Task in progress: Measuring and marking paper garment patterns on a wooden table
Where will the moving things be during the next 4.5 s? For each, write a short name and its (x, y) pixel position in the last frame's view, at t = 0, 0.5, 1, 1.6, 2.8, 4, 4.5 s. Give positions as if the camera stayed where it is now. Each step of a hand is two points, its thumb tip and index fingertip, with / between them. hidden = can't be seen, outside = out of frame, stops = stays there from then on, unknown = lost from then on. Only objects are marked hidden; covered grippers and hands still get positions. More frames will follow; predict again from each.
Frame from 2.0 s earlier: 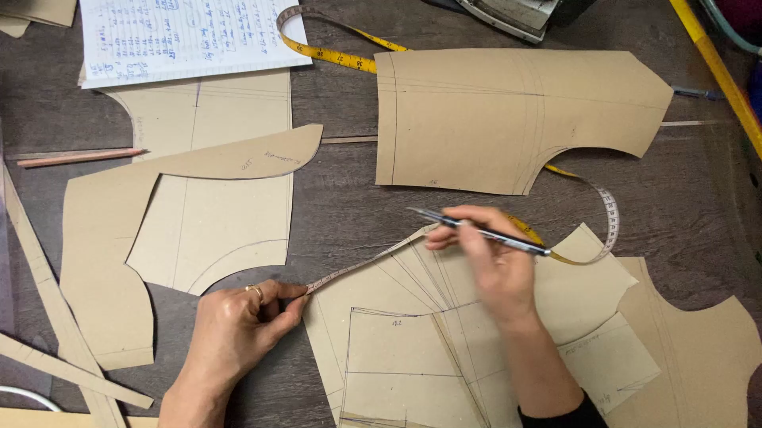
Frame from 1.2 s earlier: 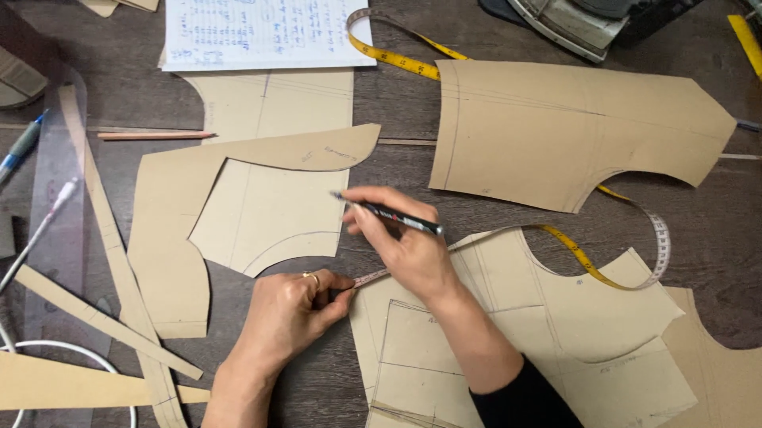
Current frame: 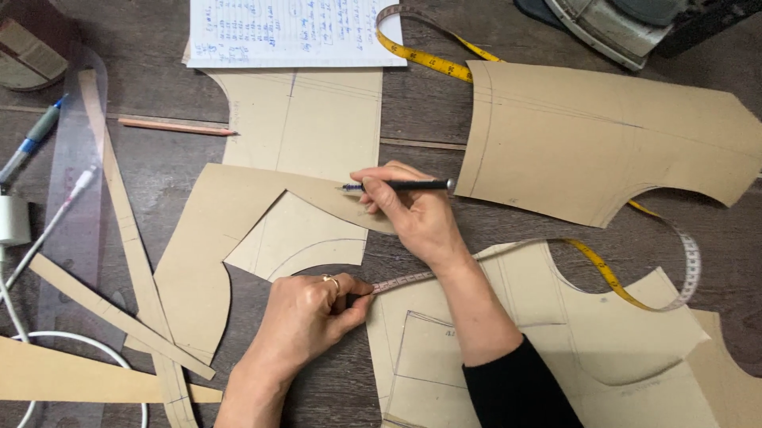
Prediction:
black pen: (399, 185) (387, 186) (387, 187) (387, 183) (391, 178) (401, 170) (362, 165)
yellow and white measuring tape: (598, 262) (584, 267) (584, 267) (582, 263) (577, 260) (577, 257) (571, 251)
right hand: (370, 181)/(355, 180) (359, 192)/(355, 190) (362, 195)/(355, 192) (363, 192)/(356, 189) (363, 186)/(360, 184) (368, 172)/(364, 168) (376, 176)/(373, 148)

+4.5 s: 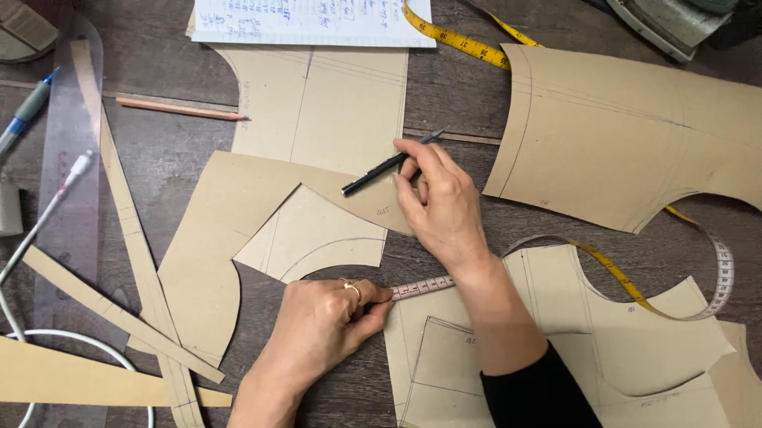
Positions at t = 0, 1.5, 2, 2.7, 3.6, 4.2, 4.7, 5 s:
black pen: (386, 166) (323, 85) stops
yellow and white measuring tape: (614, 271) (602, 258) (599, 256) (598, 255) (596, 255) (596, 256) (600, 259) (606, 269)
left hand: (387, 303)/(385, 300) (375, 313)/(388, 295) (379, 306)/(386, 298) (388, 307)/(387, 292) (382, 306)/(387, 293) (388, 304)/(387, 292) stops
right hand: (398, 176)/(396, 145) (431, 296)/(424, 291) (430, 291)/(425, 288) (428, 290)/(421, 285) (428, 288)/(423, 285) (427, 287)/(426, 286) stops

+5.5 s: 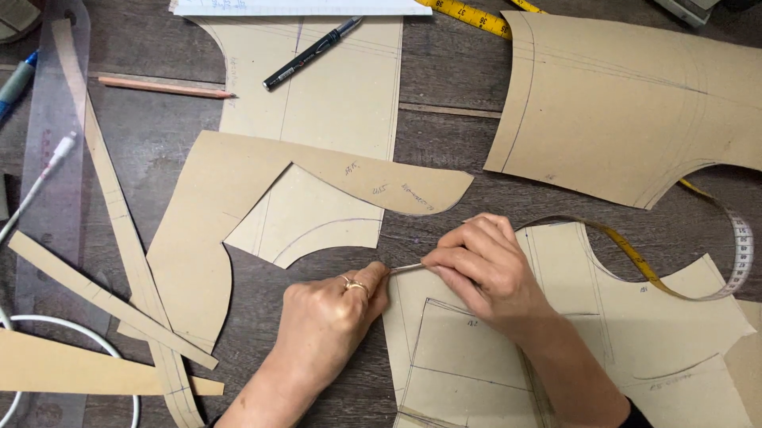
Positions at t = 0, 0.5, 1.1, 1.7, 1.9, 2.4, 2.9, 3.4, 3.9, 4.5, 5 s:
yellow and white measuring tape: (629, 250) (627, 251) (628, 249) (640, 254) (639, 251) (636, 233) (623, 211) (626, 211) (629, 211) (632, 213) (636, 216)
left hand: (376, 271)/(374, 287) (379, 272)/(379, 276) (380, 276)/(382, 270) (402, 260)/(402, 274) (414, 261)/(407, 268) (415, 257)/(412, 259) (420, 243)/(411, 252) (421, 239)/(415, 245) (418, 237)/(413, 250) (456, 228)/(447, 240) (465, 229)/(457, 236)
right hand: (433, 264)/(430, 263) (429, 261)/(429, 262) (429, 262)/(428, 262) (434, 262)/(432, 261) (433, 258)/(434, 260) (471, 248)/(474, 242) (472, 241)/(472, 246) (475, 239)/(474, 242) (475, 241)/(473, 240) (478, 235)/(473, 237) (481, 235)/(475, 240)

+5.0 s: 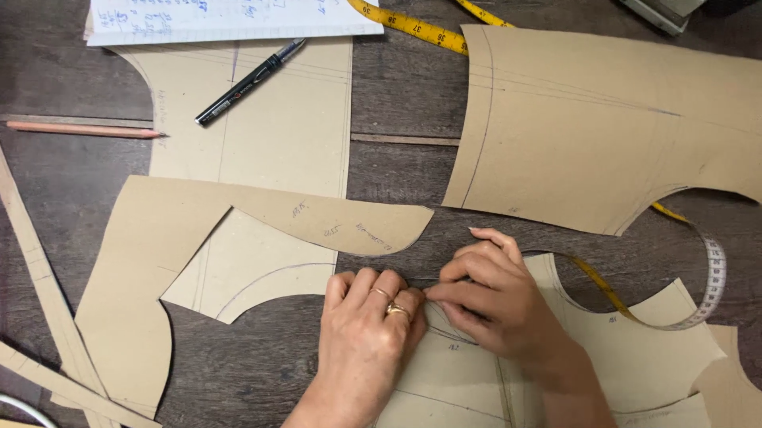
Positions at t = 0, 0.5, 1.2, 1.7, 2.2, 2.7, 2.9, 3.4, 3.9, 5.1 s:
yellow and white measuring tape: (600, 283) (614, 281) (609, 269) (609, 262) (617, 266) (653, 278) (661, 277) stops
left hand: (422, 288)/(414, 296) (429, 286)/(423, 292) (425, 273)/(417, 296) (428, 274)/(418, 292) (447, 281)/(444, 283) (500, 286)/(491, 284) (512, 288)/(501, 283) (506, 279)/(507, 262) (507, 303)/(500, 295) (500, 286)/(508, 267)
right hand: (441, 291)/(433, 298) (483, 289)/(475, 274) (468, 286)/(464, 282) (470, 280)/(463, 282) (474, 280)/(465, 280) (521, 275)/(521, 271) (530, 272)/(533, 271) (535, 268)/(527, 265) stops

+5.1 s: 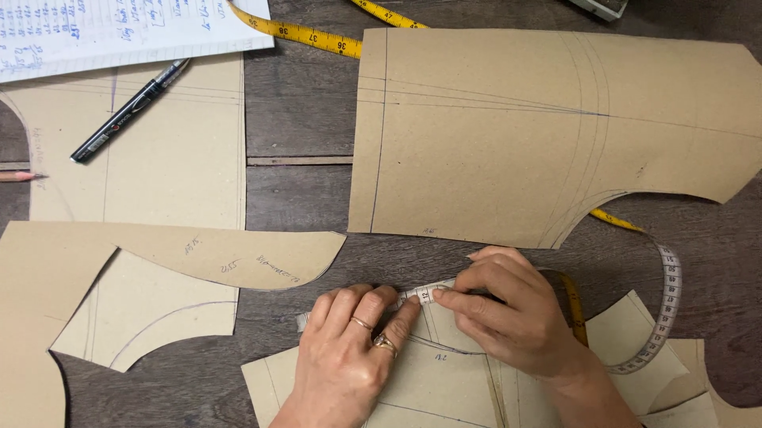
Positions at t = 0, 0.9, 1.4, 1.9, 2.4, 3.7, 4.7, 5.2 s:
yellow and white measuring tape: (574, 304) (573, 301) (583, 302) (694, 289) (698, 288) (695, 306) (703, 309) (713, 316)
left hand: (403, 321)/(415, 297) (401, 320)/(416, 294) (404, 323)/(416, 292) (401, 321)/(416, 289) (401, 317)/(418, 287) (405, 326)/(413, 299) (402, 327)/(414, 297) (414, 348)/(417, 302)
right hand: (451, 295)/(440, 295) (453, 289)/(439, 290) (463, 289)/(454, 290) (506, 278)/(495, 283) (506, 274)/(504, 284) (510, 287)/(500, 301) stops

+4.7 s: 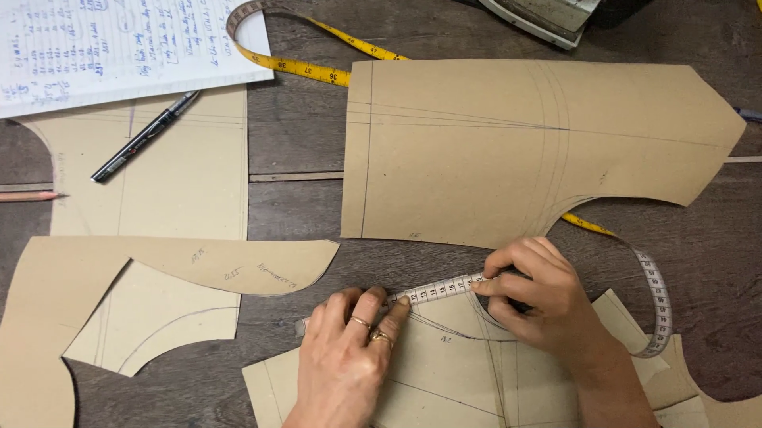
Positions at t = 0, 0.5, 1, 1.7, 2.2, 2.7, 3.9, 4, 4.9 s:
black pen: (144, 137) (144, 137) (144, 137) (144, 137) (144, 137) (144, 137) (144, 137) (151, 150) (542, 278)
yellow and white measuring tape: (657, 291) (664, 296) (665, 296) (675, 290) (681, 286) (683, 291) (572, 310) (570, 307) (670, 307)
left hand: (394, 324)/(404, 295) (404, 341)/(406, 299) (432, 349)/(409, 298) (448, 339)/(442, 285) (447, 338)/(466, 282) (451, 340)/(467, 284) (457, 371)/(464, 325) (455, 367)/(461, 322) (447, 348)/(459, 292)
right hand: (491, 283)/(481, 292) (493, 279)/(485, 293) (493, 279)/(486, 291) (498, 277)/(491, 286) (501, 277)/(493, 285) (504, 277)/(492, 286) (215, 132)/(152, 108) (195, 124)/(180, 133) (492, 268)/(492, 258)

